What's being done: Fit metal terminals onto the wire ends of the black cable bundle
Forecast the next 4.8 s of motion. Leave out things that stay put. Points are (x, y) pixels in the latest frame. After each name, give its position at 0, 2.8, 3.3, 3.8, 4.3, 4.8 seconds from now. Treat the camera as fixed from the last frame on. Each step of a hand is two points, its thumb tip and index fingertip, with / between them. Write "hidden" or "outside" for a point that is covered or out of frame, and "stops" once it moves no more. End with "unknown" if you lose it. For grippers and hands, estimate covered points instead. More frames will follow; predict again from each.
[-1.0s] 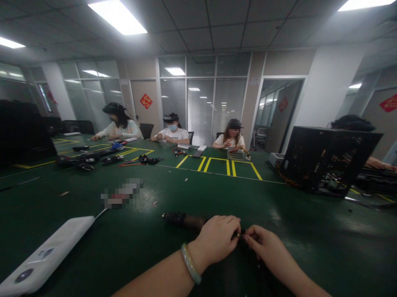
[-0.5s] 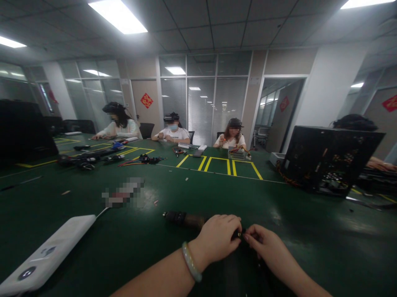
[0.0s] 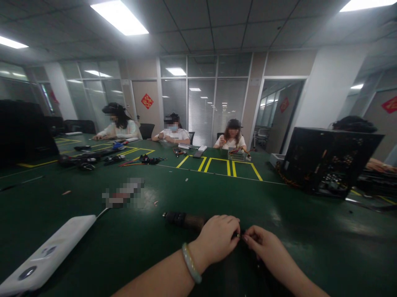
black cable bundle with tube sleeve: (202, 224) hidden hidden (314, 242) (195, 242) (202, 232)
left hand: (239, 239)/(239, 235) (171, 190)/(159, 181) (161, 189)/(149, 182) (235, 232)/(229, 205) (235, 251)/(241, 231) (231, 245)/(236, 229)

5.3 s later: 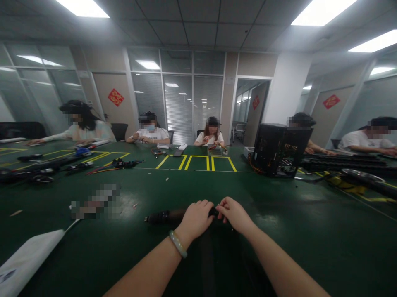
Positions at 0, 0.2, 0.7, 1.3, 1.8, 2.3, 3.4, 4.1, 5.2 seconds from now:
left hand: (213, 217)/(213, 209) (213, 217)/(214, 211) (211, 223)/(213, 220) (214, 223)/(214, 219) (214, 222)/(214, 218) (214, 222)/(215, 219) (213, 221)/(215, 219) (214, 220)/(215, 217) (213, 221)/(215, 216)
right hand: (218, 207)/(219, 209) (223, 223)/(223, 217) (222, 225)/(219, 224) (225, 227)/(225, 223) (224, 226)/(224, 228) (221, 223)/(220, 225) stops

